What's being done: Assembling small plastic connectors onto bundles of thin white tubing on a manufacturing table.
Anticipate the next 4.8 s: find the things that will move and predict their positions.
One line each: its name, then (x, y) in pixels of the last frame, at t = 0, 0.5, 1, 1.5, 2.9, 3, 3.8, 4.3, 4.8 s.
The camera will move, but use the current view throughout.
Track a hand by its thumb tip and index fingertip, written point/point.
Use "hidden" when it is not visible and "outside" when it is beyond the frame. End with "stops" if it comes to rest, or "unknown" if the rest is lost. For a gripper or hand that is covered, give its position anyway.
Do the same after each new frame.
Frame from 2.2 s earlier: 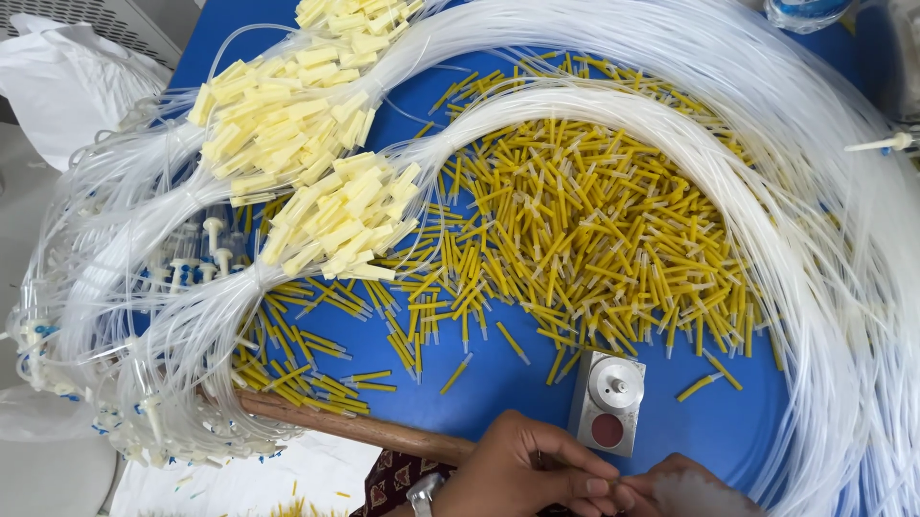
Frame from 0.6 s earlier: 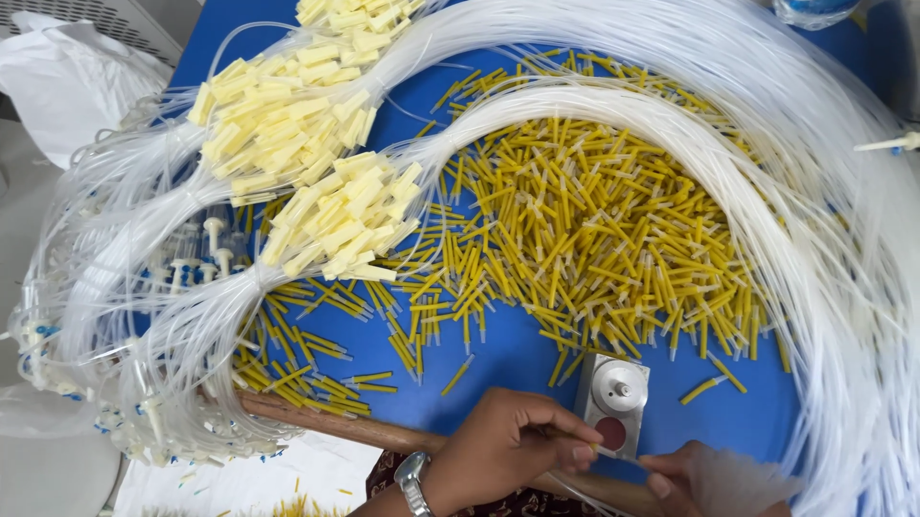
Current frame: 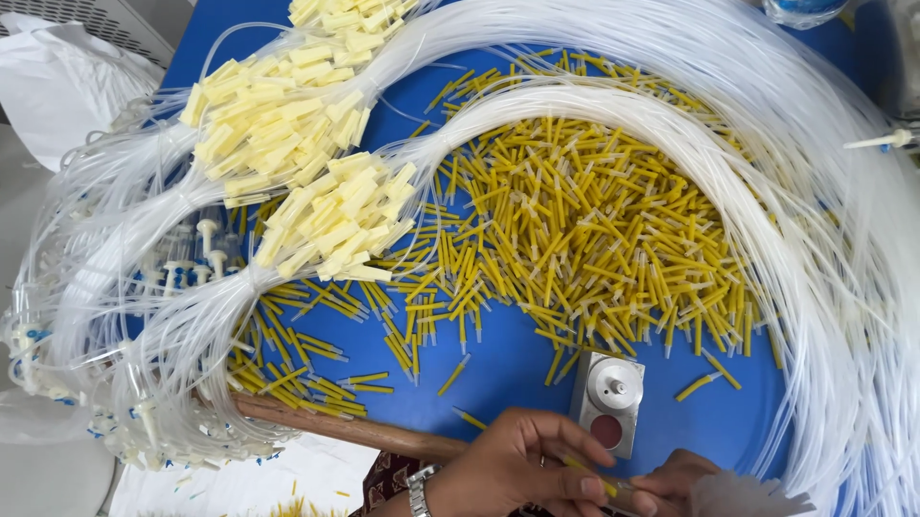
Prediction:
bundle of thin white tubes: (740, 497) (697, 495) (712, 485) (713, 465) (739, 493) (722, 496) (705, 460) (724, 480) (747, 500)
yellow connector with clear tip: (453, 375) (453, 375) (453, 375) (459, 366) (621, 488) hidden hidden hidden hidden
left hand: (593, 478)/(597, 469) (601, 472)/(609, 466) (608, 475)/(611, 464) (463, 381)/(450, 372) (609, 481)/(623, 477) (611, 476)/(621, 469) (558, 383)/(545, 376) (548, 421)/(544, 407) (601, 478)/(617, 470)
right hand: (643, 506)/(643, 509) (629, 477)/(636, 479) (622, 486)/(604, 479) (641, 474)/(651, 450) (637, 490)/(634, 492) (629, 484)/(619, 484) (636, 458)/(652, 447) (653, 476)/(661, 466) (644, 503)/(635, 489)

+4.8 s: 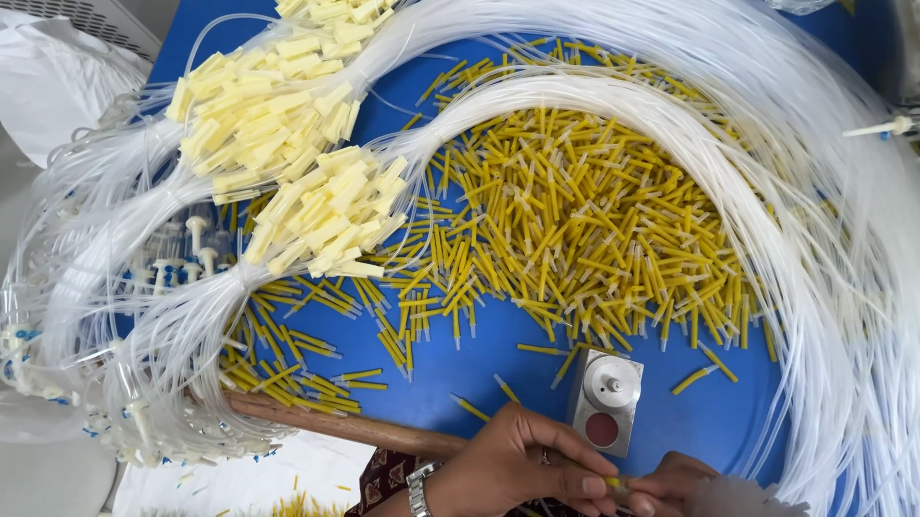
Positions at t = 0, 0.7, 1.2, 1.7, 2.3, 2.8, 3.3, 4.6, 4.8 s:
bundle of thin white tubes: (740, 500) (717, 494) (702, 456) (708, 481) (744, 506) (704, 490) (690, 471) (691, 498) (715, 491)
yellow connector with clear tip: (542, 349) (542, 349) (561, 357) (558, 410) (617, 498) hidden hidden hidden hidden
left hand: (593, 480)/(609, 471) (608, 486)/(616, 474) (547, 378)/(548, 373) (546, 420)/(546, 408) (598, 495)/(614, 486) (600, 483)/(605, 474) (537, 332)/(551, 323) (610, 482)/(620, 477) (615, 483)/(623, 475)
right hand: (638, 503)/(629, 489) (626, 496)/(615, 500) (635, 459)/(651, 449) (645, 484)/(651, 471) (641, 509)/(629, 498) (619, 484)/(604, 490) (627, 470)/(633, 454) (618, 486)/(615, 501) (627, 486)/(617, 487)

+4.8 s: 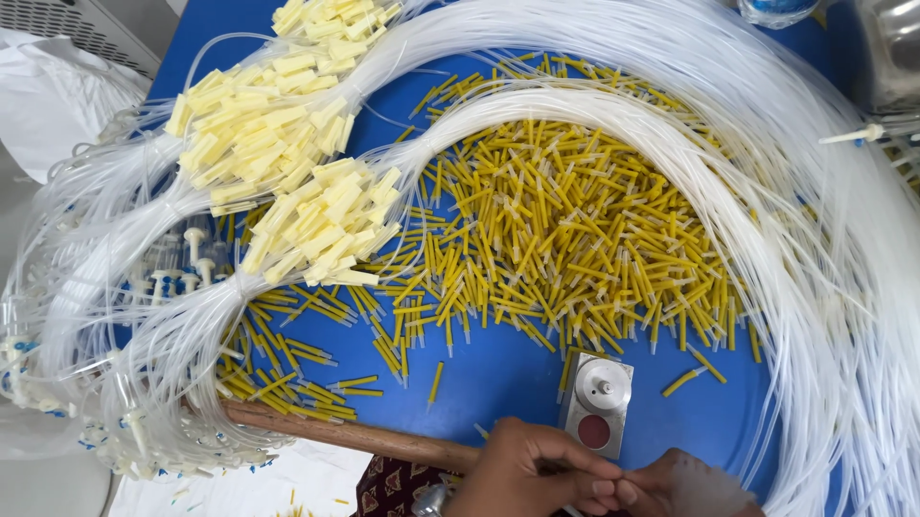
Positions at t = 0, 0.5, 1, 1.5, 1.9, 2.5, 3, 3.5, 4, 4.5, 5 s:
bundle of thin white tubes: (704, 488) (690, 475) (655, 454) (709, 483) (709, 480) (700, 491) (677, 467) (647, 451) (722, 490) (706, 488) (699, 474)
yellow connector with clear tip: (434, 385) (438, 373) (538, 451) (598, 477) (597, 483) hidden hidden hidden hidden hidden hidden
yellow connector with clear tip: (565, 373) (565, 373) (565, 373) (565, 373) (565, 373) (565, 373) (565, 373) (555, 366) (604, 480) hidden hidden
left hand: (603, 480)/(611, 472) (461, 392)/(440, 374) (560, 454)/(567, 440) (587, 475)/(602, 473) (589, 479)/(603, 478) (596, 477)/(604, 468) (549, 415)/(552, 388) (542, 382)/(532, 374) (589, 472)/(604, 468) (594, 466)/(599, 458) (595, 481)/(603, 475)
right hand: (618, 486)/(610, 487) (636, 473)/(642, 448) (619, 456)/(632, 437) (621, 483)/(634, 483) (628, 487)/(639, 486) (618, 485)/(604, 466) (629, 474)/(632, 456) (617, 454)/(638, 439) (632, 488)/(625, 476) (611, 474)/(593, 462) (622, 476)/(626, 480)

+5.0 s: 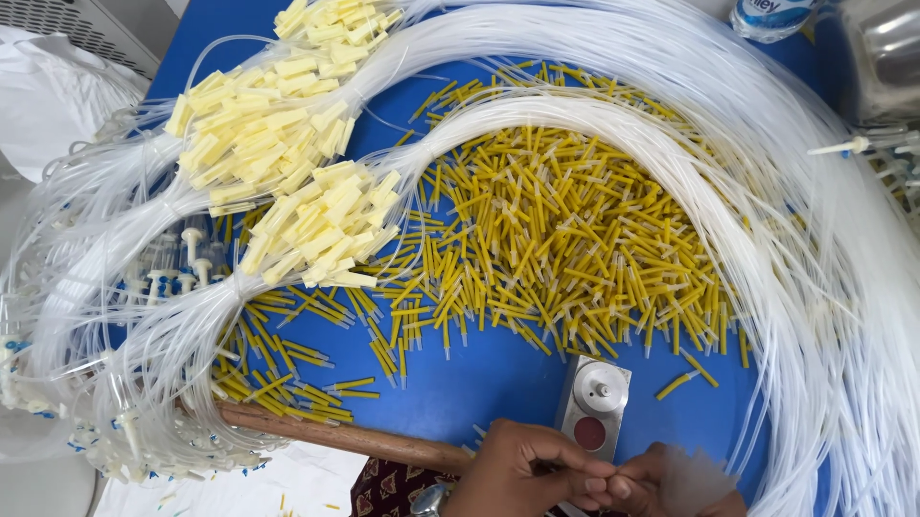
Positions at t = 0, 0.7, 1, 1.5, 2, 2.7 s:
bundle of thin white tubes: (694, 481) (718, 476) outside (654, 462) (716, 474) (700, 495)
left hand: (596, 483)/(604, 478) (560, 358)/(561, 357) (565, 362)/(573, 357) (586, 469)/(596, 453) (596, 451)/(608, 446) (570, 466)/(580, 458)
right hand: (619, 482)/(622, 487) (662, 492)/(657, 463) (689, 493)/(692, 464) (630, 474)/(645, 456) (633, 473)/(638, 467) (629, 479)/(619, 468)

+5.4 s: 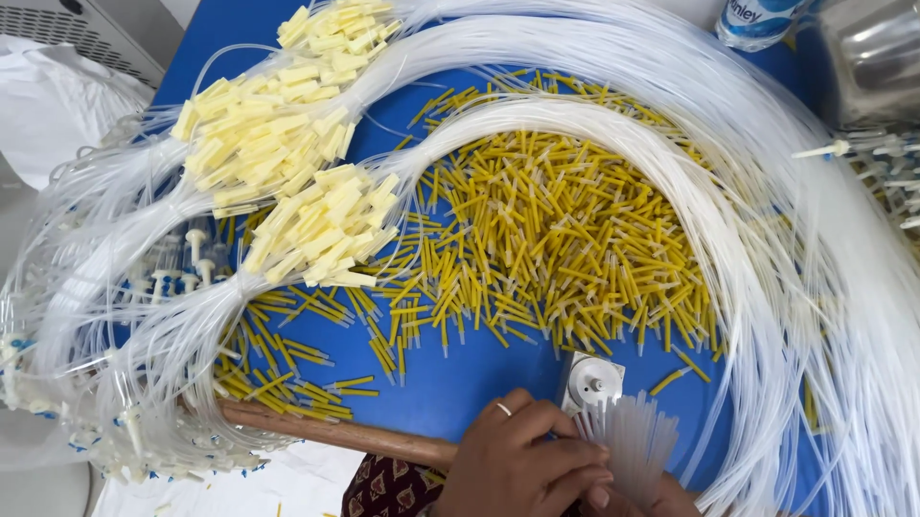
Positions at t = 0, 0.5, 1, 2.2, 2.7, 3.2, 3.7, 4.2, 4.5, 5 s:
bundle of thin white tubes: (632, 448) (620, 497) (633, 435) (635, 446) (675, 505) outside (691, 501) (660, 452) (687, 489) outside
yellow connector with clear tip: hidden hidden hidden (510, 405) (548, 463) hidden hidden hidden hidden hidden
yellow connector with clear tip: hidden hidden hidden hidden hidden (495, 408) (495, 408) (507, 408) (555, 450) hidden
left hand: (595, 482)/(590, 462) (645, 477)/(651, 461) (558, 285)/(557, 215) (489, 420)/(492, 407) (540, 458)/(546, 450) (553, 479)/(565, 472) (543, 490)/(550, 484) (488, 414)/(493, 404) (541, 457)/(550, 442) (564, 472)/(576, 468)

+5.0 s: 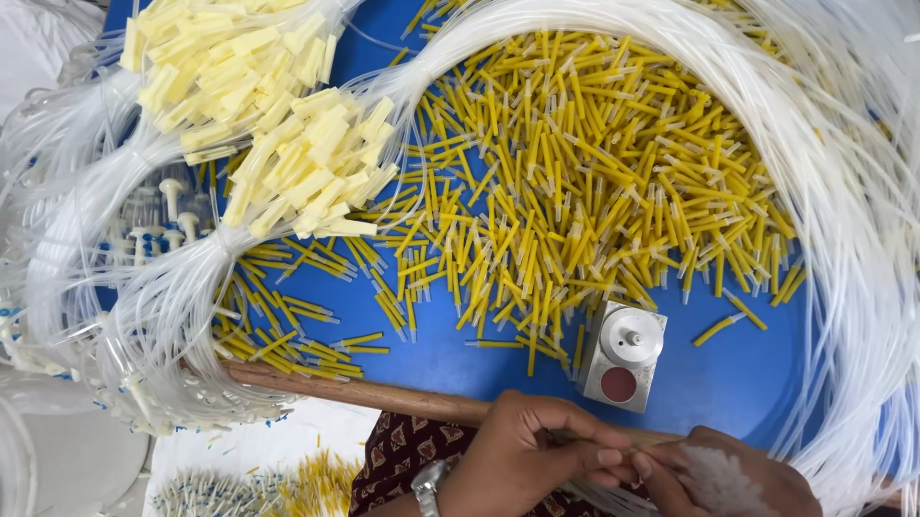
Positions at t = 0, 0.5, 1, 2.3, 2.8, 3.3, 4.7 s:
bundle of thin white tubes: (722, 481) (747, 479) (730, 419) (762, 477) (745, 462) (734, 432) (765, 469)
yellow connector with clear tip: (496, 343) (496, 343) (517, 344) (619, 453) hidden hidden hidden
yellow connector with clear tip: hidden hidden hidden (469, 341) (469, 341) hidden (634, 464)
left hand: (610, 456)/(623, 449) (617, 457)/(629, 450) (503, 362)/(503, 354) (613, 451)/(629, 447) (625, 450)/(634, 441) (498, 391)/(507, 382) (614, 461)/(634, 453)
right hand: (636, 473)/(642, 458) (637, 475)/(623, 466) (660, 428)/(667, 405) (653, 473)/(637, 457) (660, 451)/(658, 444) (669, 428)/(671, 414) (662, 474)/(659, 467)

